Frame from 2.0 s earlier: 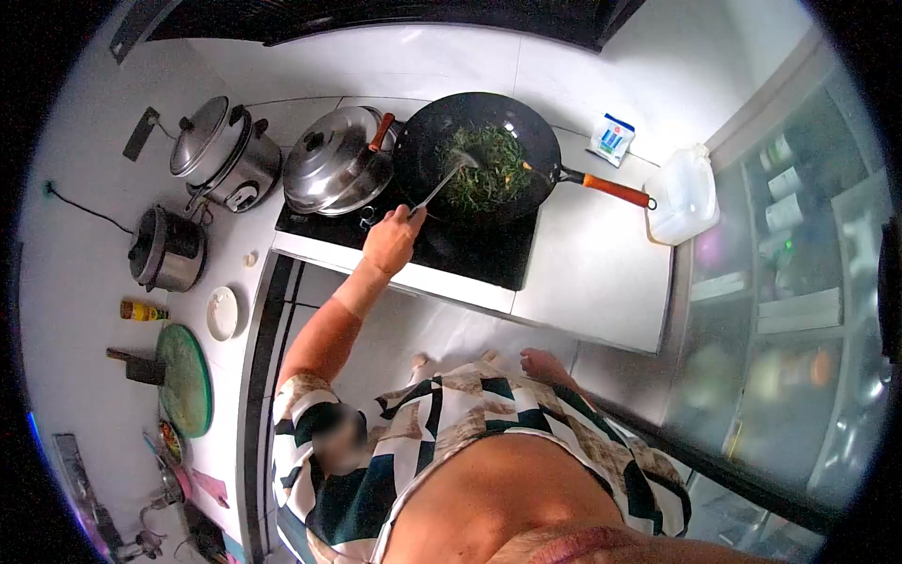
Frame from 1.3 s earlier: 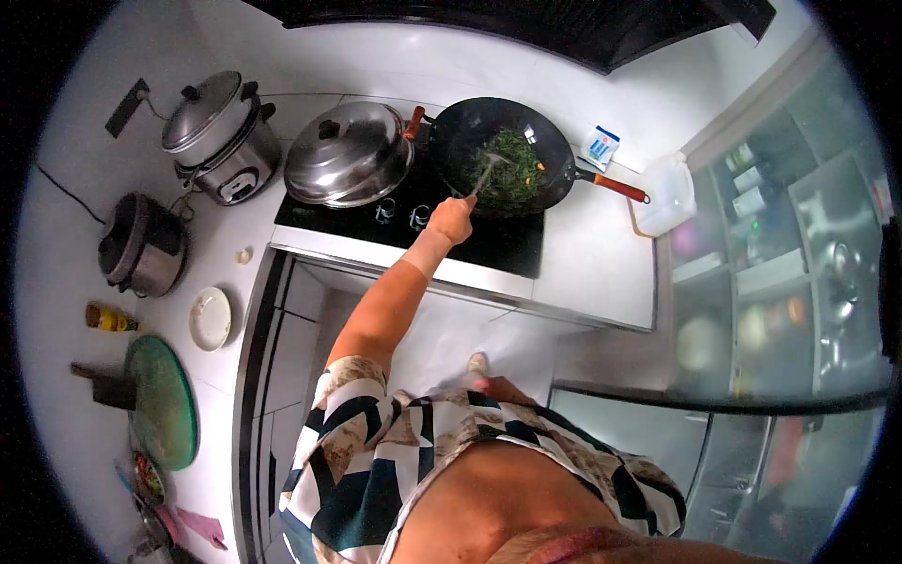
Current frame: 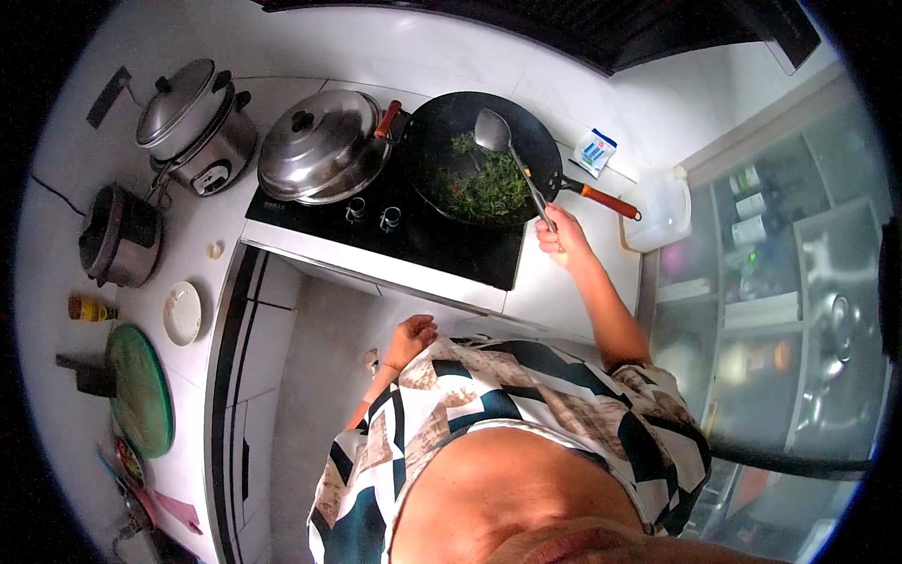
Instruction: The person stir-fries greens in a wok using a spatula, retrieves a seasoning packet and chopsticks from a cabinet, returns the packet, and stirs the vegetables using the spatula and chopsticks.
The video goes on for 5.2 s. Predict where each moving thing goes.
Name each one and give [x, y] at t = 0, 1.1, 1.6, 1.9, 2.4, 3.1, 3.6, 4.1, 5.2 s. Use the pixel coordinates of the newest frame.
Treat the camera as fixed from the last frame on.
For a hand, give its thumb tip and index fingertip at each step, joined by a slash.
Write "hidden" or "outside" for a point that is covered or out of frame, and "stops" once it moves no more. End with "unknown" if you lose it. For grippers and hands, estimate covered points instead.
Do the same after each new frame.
metal spatula: [519, 165] [495, 178] [493, 185] [498, 186] [505, 190] [495, 187] [522, 179] hidden hidden
chopped leafy greens: [482, 182] [467, 182] [471, 181] [472, 184] [475, 182] [476, 179] [463, 182] [463, 182] hidden
left hand: [431, 329]/[433, 320] [374, 339]/[374, 328] [371, 345]/[371, 334] [370, 349]/[370, 338] [373, 349]/[373, 340] [374, 350]/[373, 342] [376, 362]/[379, 349] [326, 416]/[324, 407] outside
right hand: [546, 208]/[543, 205] [518, 218]/[516, 214] [502, 221]/[501, 217] [512, 224]/[513, 217] [517, 222]/[527, 202] [510, 228]/[513, 218] [534, 210]/[538, 197] [482, 193]/[484, 177] unknown

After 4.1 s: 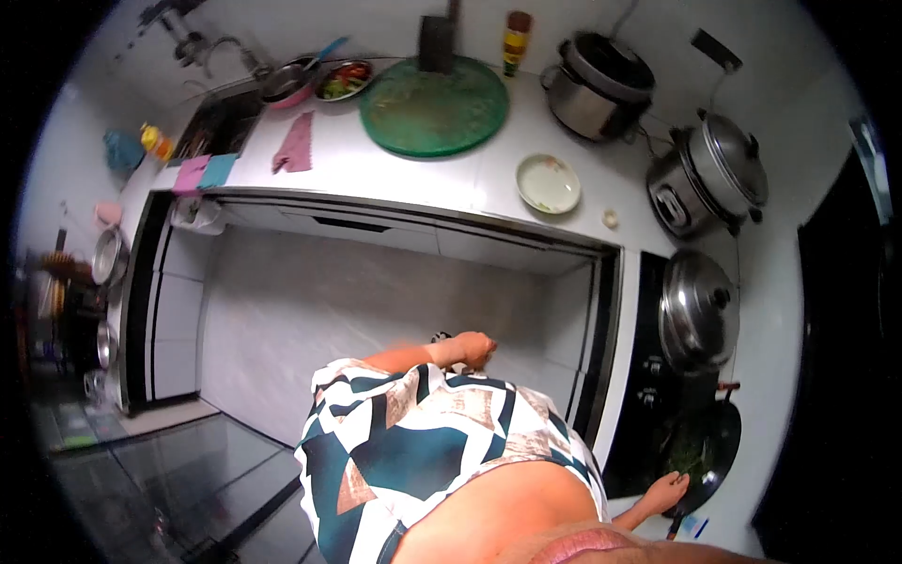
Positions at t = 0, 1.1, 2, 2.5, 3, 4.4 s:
pair of brown chopsticks: hidden hidden [148, 11] [138, 20] [139, 15] [222, 102]
left hand: [482, 360]/[488, 355] [243, 304]/[245, 297] [218, 205]/[221, 203] [204, 181]/[208, 178] [194, 178]/[197, 174] [234, 105]/[244, 115]
right hand: [678, 474]/[687, 471] [232, 97]/[234, 100] [160, 22]/[161, 20] [141, 19]/[143, 14] [142, 15]/[144, 10] [236, 129]/[235, 127]

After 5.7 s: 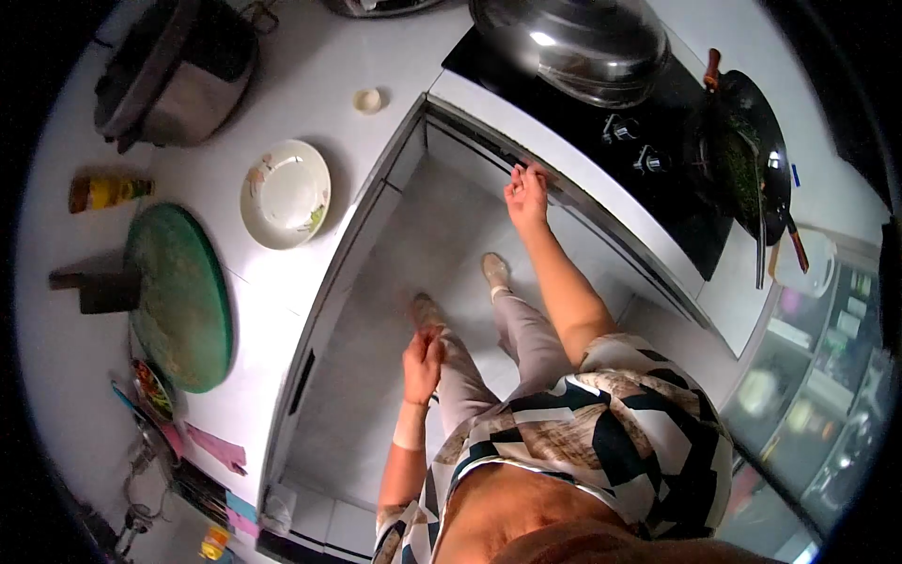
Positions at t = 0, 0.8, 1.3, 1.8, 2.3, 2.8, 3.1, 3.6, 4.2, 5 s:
metal spatula: [761, 211] [761, 211] [761, 211] [761, 211] [761, 211] [761, 211] [761, 211] [761, 211] [657, 268] [662, 323]
pair of brown chopsticks: [434, 374] [433, 264] [417, 258] [435, 249] [443, 263] [453, 326] [457, 308] [446, 296] [467, 252] [457, 236]
yellow and red seasoning packet: hidden hidden hidden hidden [521, 266] [524, 280] [536, 266] [517, 227] [550, 200] [543, 193]
cabinet door with black trim: [479, 158] [405, 231] [393, 208] [414, 177] [401, 319] stops
chopped leafy greens: [736, 166] [736, 166] [736, 166] [736, 166] [736, 166] [736, 166] [736, 166] [736, 166] [625, 239] [615, 242]
left hand: [436, 336]/[438, 330] [433, 261]/[436, 263] [414, 259]/[414, 253] [428, 260]/[429, 248] [442, 278]/[440, 274] [462, 324]/[471, 300] [490, 319]/[491, 282] [482, 290]/[480, 262] [510, 248]/[507, 225] [501, 242]/[498, 212]
right hand: [529, 168]/[528, 172] [524, 239]/[518, 232] [560, 115]/[559, 114] [566, 127]/[568, 125] [529, 292]/[528, 283] [540, 330]/[542, 316] [556, 328]/[567, 323] [568, 306]/[588, 294] [641, 331]/[649, 316] [652, 394]/[660, 373]

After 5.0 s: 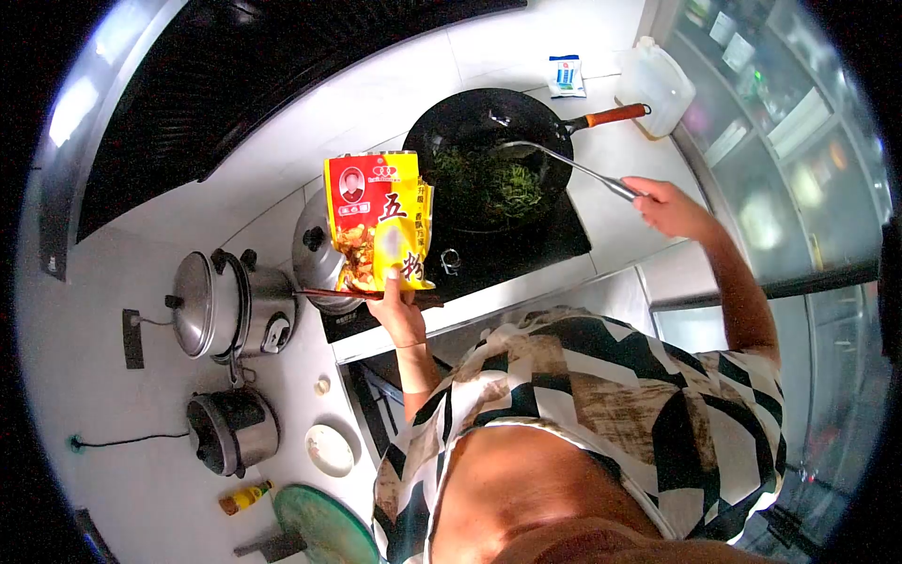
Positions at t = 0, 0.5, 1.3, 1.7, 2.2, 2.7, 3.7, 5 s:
pair of brown chopsticks: [369, 295] [378, 299] [368, 300] [356, 233] [345, 236] [349, 278] [355, 208] [455, 345]
yellow and red seasoning packet: [378, 221] [377, 221] [387, 217] [391, 152] [374, 156] [380, 198] [382, 141] [407, 310]
chopped leafy greens: [489, 182] [478, 171] [466, 178] stops
left hand: [391, 269]/[379, 259] [395, 268]/[386, 262] [399, 260]/[379, 251] [399, 203]/[377, 192] [384, 206]/[361, 200] [382, 246]/[364, 238] [390, 183]/[373, 175] [444, 329]/[457, 321]
right hand: [636, 204]/[624, 187] [628, 177]/[612, 161] [414, 201]/[398, 201] [433, 152]/[409, 157] [420, 151]/[396, 159] [421, 189]/[396, 194] [418, 141]/[396, 144] [428, 301]/[439, 301]

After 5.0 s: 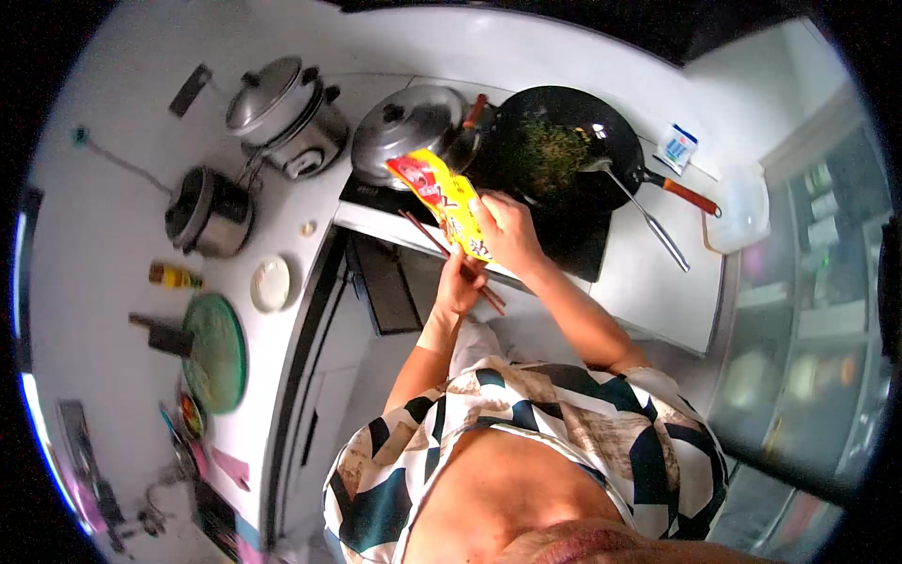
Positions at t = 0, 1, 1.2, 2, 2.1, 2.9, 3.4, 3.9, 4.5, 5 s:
metal spatula: [638, 206] [638, 206] [638, 206] [638, 206] [638, 206] [638, 206] [638, 206] [638, 206] [677, 165] [615, 167]
pair of brown chopsticks: [454, 262] [427, 426] [447, 416] [445, 410] [440, 408] [379, 413] [450, 284] [634, 171] [498, 181] [468, 184]
yellow and red seasoning packet: [447, 202] [453, 284] [457, 250] [471, 201] [461, 207] hidden hidden hidden hidden hidden
cabinet door with black trim: [383, 285] [383, 285] [383, 285] [383, 285] [383, 285] [420, 255] [426, 233] stops
chopped leafy greens: [548, 157] [548, 157] [548, 157] [548, 157] [548, 157] [548, 157] [548, 157] [548, 157] [585, 141] [578, 131]
left hand: [455, 243]/[470, 244] [431, 416]/[438, 416] [451, 408]/[458, 407] [449, 401]/[454, 400] [444, 399]/[447, 398] [391, 412]/[390, 408] [454, 278]/[464, 276] [629, 161]/[641, 168] [500, 173]/[509, 181] [473, 179]/[482, 187]
right hand: [474, 205]/[479, 213] [463, 290]/[468, 289] [465, 252]/[470, 251] [473, 212]/[482, 210] [460, 226]/[464, 223] [438, 286]/[448, 283] [478, 294]/[471, 281] [653, 200]/[660, 175] [693, 194]/[691, 188] [632, 163]/[617, 170]

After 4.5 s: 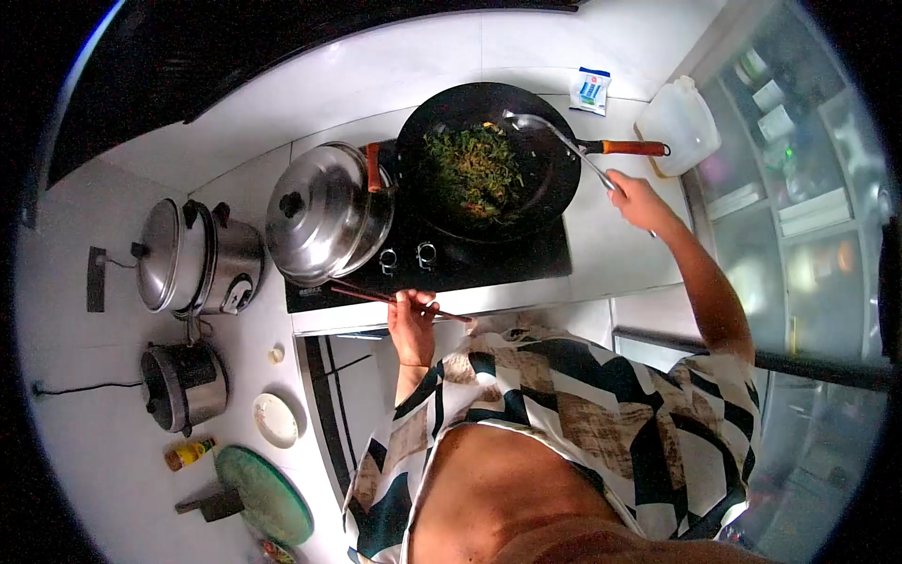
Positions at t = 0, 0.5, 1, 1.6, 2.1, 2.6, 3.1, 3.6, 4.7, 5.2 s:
metal spatula: [581, 155] [511, 196] [545, 172] [522, 188] [581, 179] [517, 200] [542, 156] [518, 188] [571, 183] [596, 196]
pair of brown chopsticks: [402, 303] [377, 321] [418, 318] [419, 324] [417, 320] [420, 328] [431, 319] [424, 323] [469, 269] [497, 245]
chopped leafy greens: [471, 171] [458, 160] [471, 161] [457, 172] [468, 185] [452, 157] [479, 165] [466, 169] [479, 170] [495, 170]
left hand: [399, 293]/[412, 295] [379, 314]/[391, 315] [420, 311]/[432, 310] [426, 319]/[438, 318] [424, 314]/[435, 316] [429, 324]/[440, 324] [442, 316]/[452, 319] [437, 323]/[447, 322] [475, 261]/[480, 250] [472, 215]/[502, 221]
right hand: [611, 194]/[607, 185] [529, 192]/[516, 211] [574, 197]/[577, 205] [538, 180]/[532, 198] [604, 189]/[613, 202] [537, 195]/[532, 215] [574, 185]/[573, 179] [541, 182]/[530, 201] [605, 223]/[599, 199] [516, 256]/[511, 244]

